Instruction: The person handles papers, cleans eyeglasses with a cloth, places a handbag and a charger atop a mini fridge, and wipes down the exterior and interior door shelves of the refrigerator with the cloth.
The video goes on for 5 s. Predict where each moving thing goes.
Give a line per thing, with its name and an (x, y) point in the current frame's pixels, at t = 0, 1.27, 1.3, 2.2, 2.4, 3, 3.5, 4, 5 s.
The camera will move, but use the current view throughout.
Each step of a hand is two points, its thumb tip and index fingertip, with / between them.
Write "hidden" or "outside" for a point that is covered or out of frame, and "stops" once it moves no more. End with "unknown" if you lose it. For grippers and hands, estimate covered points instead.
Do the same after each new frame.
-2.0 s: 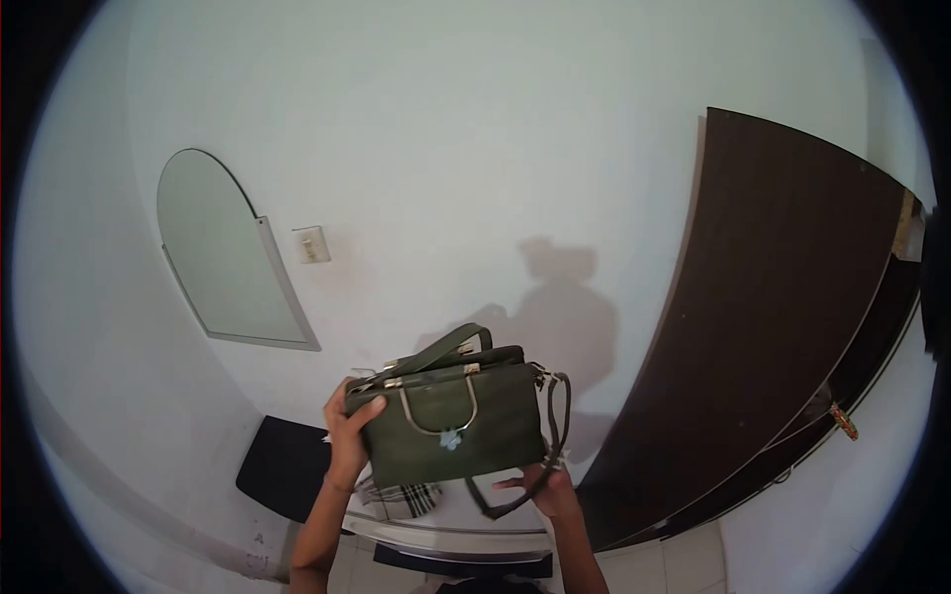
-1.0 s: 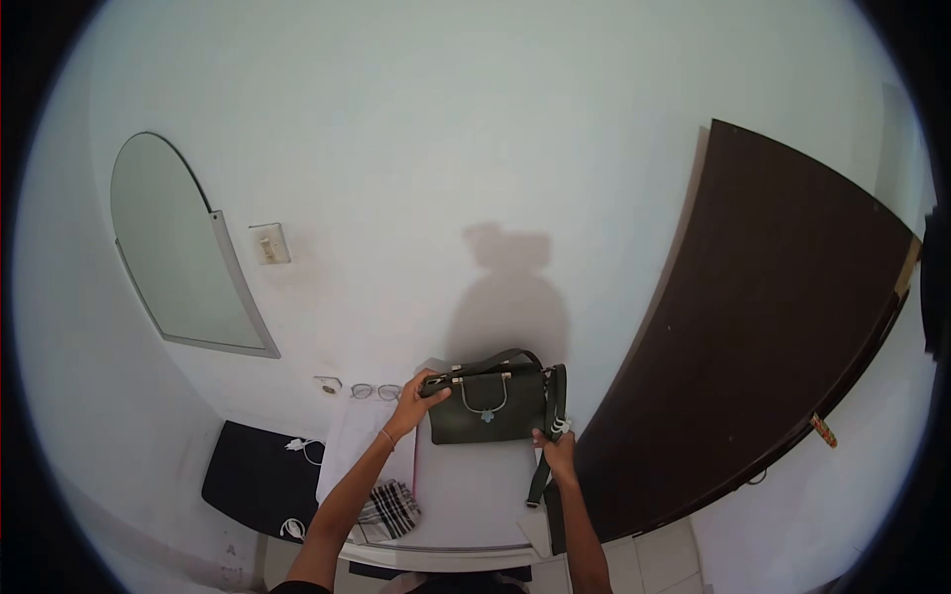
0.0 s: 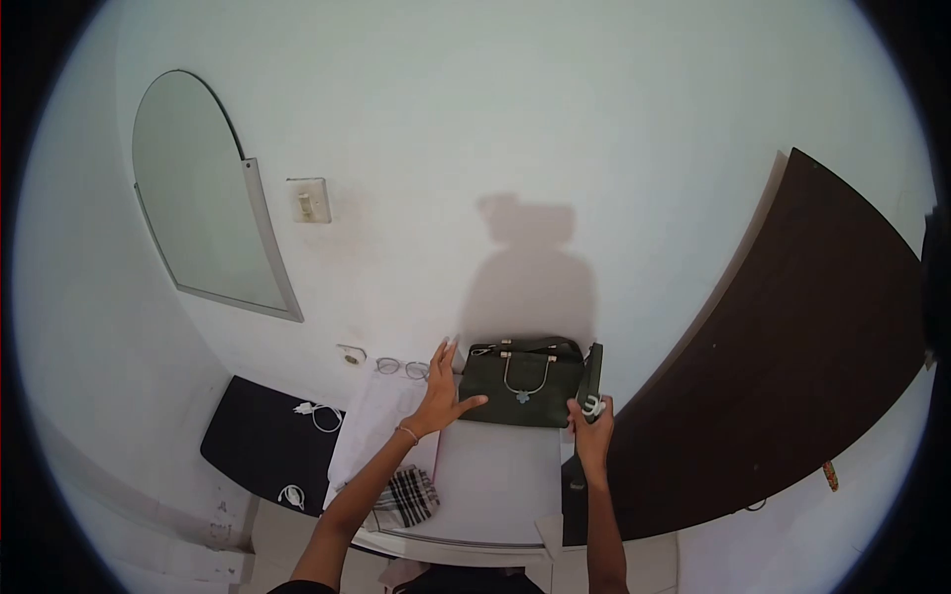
white charger with coiled cable: (293, 496) (293, 496) (293, 496) (293, 496) (293, 496) (293, 496) (293, 496) (293, 496) (241, 433)
left hand: (488, 401)/(450, 342) (474, 362)/(465, 342) (474, 357)/(464, 341) (495, 439)/(500, 401) (504, 444)/(506, 407) (450, 481)/(440, 449) (290, 549)/(285, 543) (326, 516)/(316, 505) (254, 469)/(256, 455)
right hand: (569, 402)/(584, 404) (536, 337)/(543, 346) (538, 337)/(544, 347) (531, 426)/(579, 408) (531, 428)/(570, 410) (535, 426)/(569, 407) (538, 464)/(564, 444) (515, 512)/(531, 498) (433, 503)/(443, 495)

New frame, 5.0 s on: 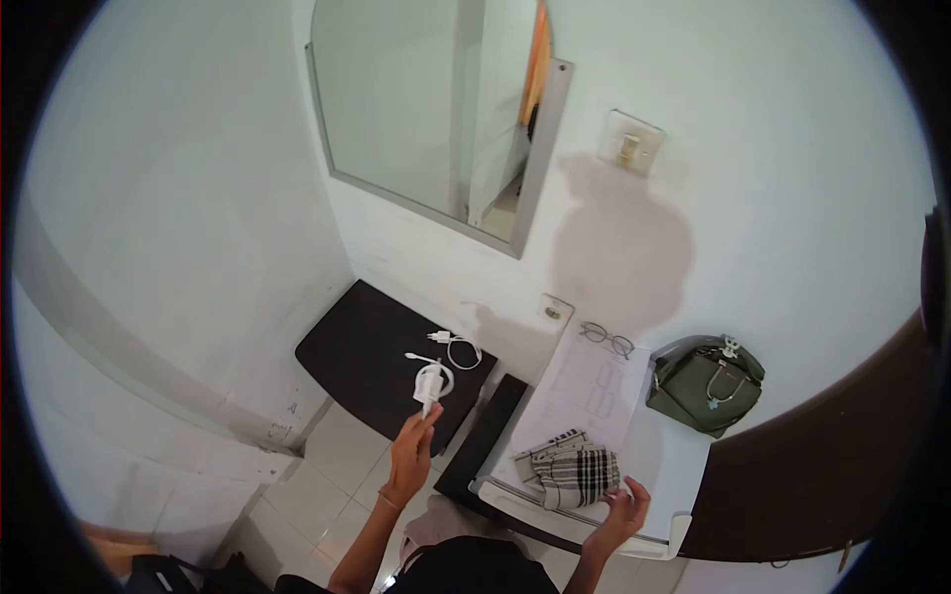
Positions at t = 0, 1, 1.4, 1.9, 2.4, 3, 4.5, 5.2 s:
white charger with coiled cable: (431, 383) (686, 504) (697, 498) (697, 466) (697, 456) stops
left hand: (431, 427)/(439, 410) (633, 530)/(647, 520) (646, 528)/(661, 511) (633, 528)/(648, 508) (636, 528)/(647, 509) unknown
right hand: (630, 492)/(636, 484) (694, 515)/(694, 479) (698, 505)/(703, 475) (697, 469)/(700, 452) (698, 456)/(697, 448) (702, 450)/(703, 443) (691, 472)/(702, 463) (580, 492)/(589, 483)

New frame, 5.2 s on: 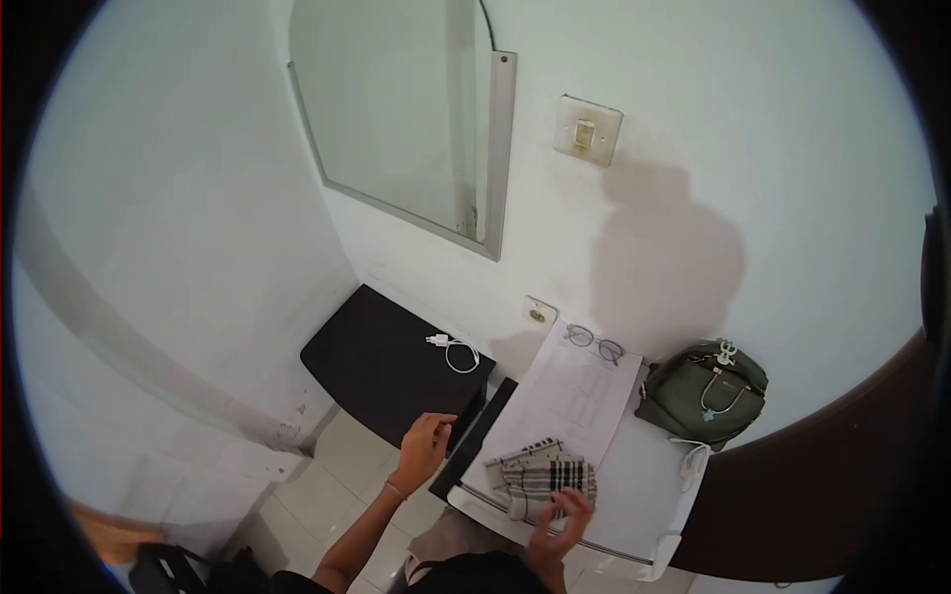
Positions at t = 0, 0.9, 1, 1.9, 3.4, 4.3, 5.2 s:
white charger with looped cable: (456, 352) (453, 353) (452, 354) (428, 340) (546, 475) (547, 491) (560, 483)
left hand: (447, 431)/(453, 420) (474, 376)/(476, 358) (475, 376)/(475, 358) (430, 341)/(429, 334) (511, 467)/(510, 441) (552, 455)/(572, 468) (566, 438)/(586, 430)
right hand: (545, 506)/(556, 497) (522, 475)/(531, 470) (523, 473)/(529, 471) (524, 472)/(533, 469) (500, 523)/(511, 521) (491, 555)/(504, 550) (509, 555)/(515, 550)

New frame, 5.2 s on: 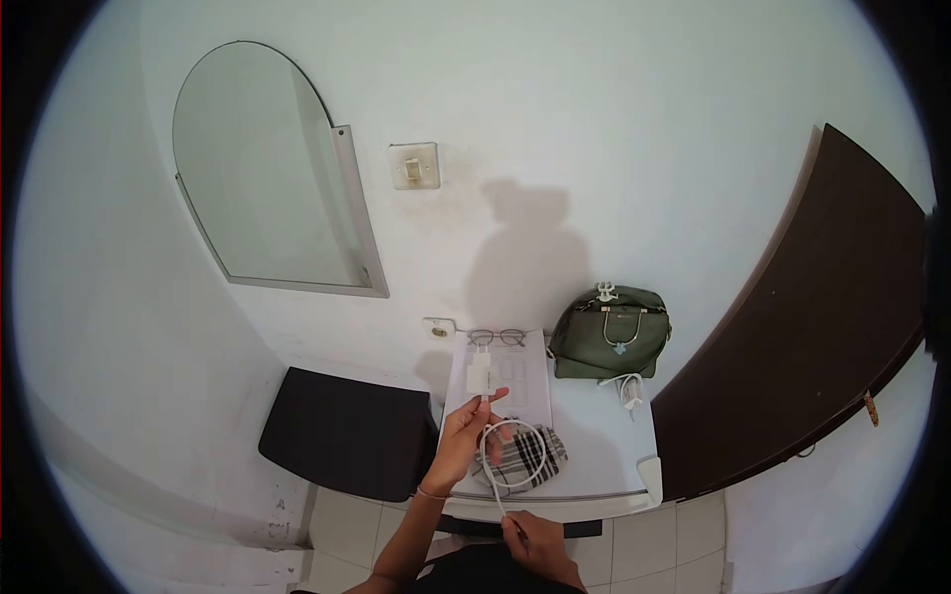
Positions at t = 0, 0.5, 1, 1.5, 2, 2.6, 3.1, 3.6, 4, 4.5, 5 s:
white charger with looped cable: (502, 438) (496, 417) (503, 351) (512, 372) (513, 370) (509, 377) stops
black and white plaid cloth: (523, 456) (523, 456) (523, 456) (523, 456) (523, 456) (514, 453) (580, 469) (500, 495) (530, 495) (506, 506) (507, 509)
left hand: (487, 400)/(504, 392) (494, 393)/(506, 408) (500, 339)/(511, 355) (513, 357)/(510, 360) (506, 354)/(501, 357) (458, 447)/(442, 426) (454, 445)/(442, 424) (449, 439)/(441, 425) (449, 441)/(441, 426) (415, 463)/(428, 462) (436, 493)/(433, 482)
right hand: (502, 522)/(505, 517) (531, 483)/(533, 475) (534, 484)/(534, 480) (536, 483)/(535, 479) (538, 483)/(537, 479) (501, 500)/(493, 474) (569, 501)/(581, 480) (477, 532)/(479, 511) (497, 515)/(509, 499) (482, 526)/(479, 507) (485, 529)/(477, 508)

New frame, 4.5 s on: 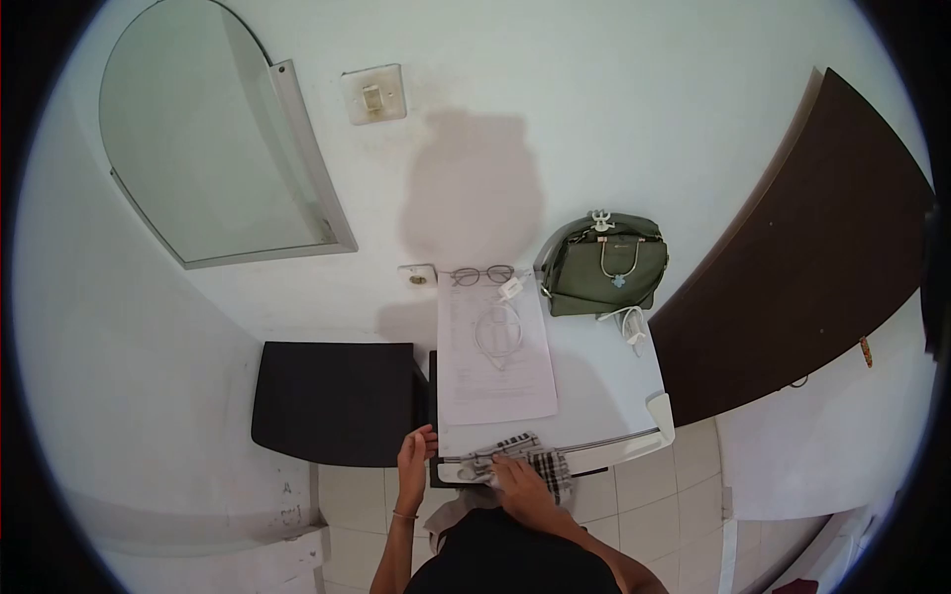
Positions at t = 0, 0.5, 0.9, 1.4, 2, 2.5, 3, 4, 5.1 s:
black and white plaid cloth: (519, 465) (519, 468) (526, 468) (500, 468) (577, 464) (677, 444) (664, 449) (509, 479) (633, 461)
left hand: (414, 432)/(427, 426) (443, 464)/(438, 452) (456, 477)/(460, 470) (450, 486)/(451, 476) (540, 491)/(537, 473) (541, 486)/(532, 472) (540, 485)/(531, 471) (462, 500)/(440, 467) (453, 483)/(453, 464)
right hand: (497, 490)/(491, 470) (500, 492)/(489, 472) (517, 489)/(510, 470) (484, 490)/(474, 469) (544, 478)/(546, 458) (651, 452)/(650, 434) (636, 462)/(637, 444) (479, 491)/(465, 478) (610, 471)/(603, 461)

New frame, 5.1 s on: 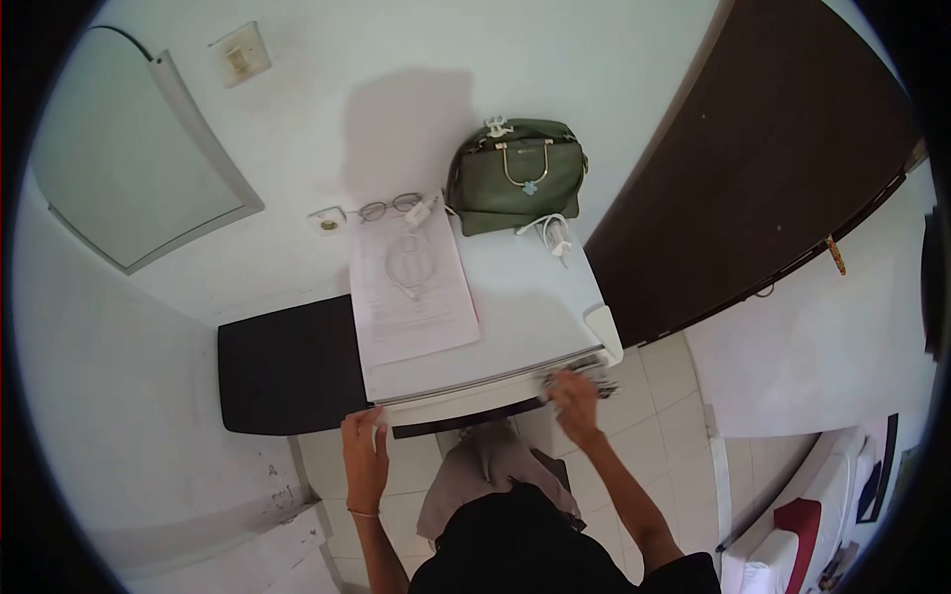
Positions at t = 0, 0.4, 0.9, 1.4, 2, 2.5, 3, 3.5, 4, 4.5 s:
black and white plaid cloth: (580, 385) (609, 372) (611, 370) (608, 362) (535, 464) (496, 506) (516, 577) stops
white mini fridge door: (492, 396) (492, 396) (492, 396) (492, 396) (492, 396) (492, 396) (490, 394) (498, 401) (539, 458) (554, 461)
left hand: (382, 428)/(378, 407) (382, 405)/(385, 408) (377, 412)/(380, 409) (376, 412)/(377, 403) (380, 412)/(383, 405) (380, 412)/(382, 404) (373, 393)/(367, 377) (368, 392)/(368, 378) (370, 390)/(368, 375) (455, 453)/(453, 446)
right hand: (560, 398)/(546, 388) (591, 392)/(585, 373) (586, 388)/(587, 378) (588, 375)/(594, 366) (525, 439)/(522, 432) (469, 495)/(457, 475) (382, 440)/(394, 412) (378, 442)/(393, 432) (475, 543)/(491, 538) (522, 557)/(546, 549)

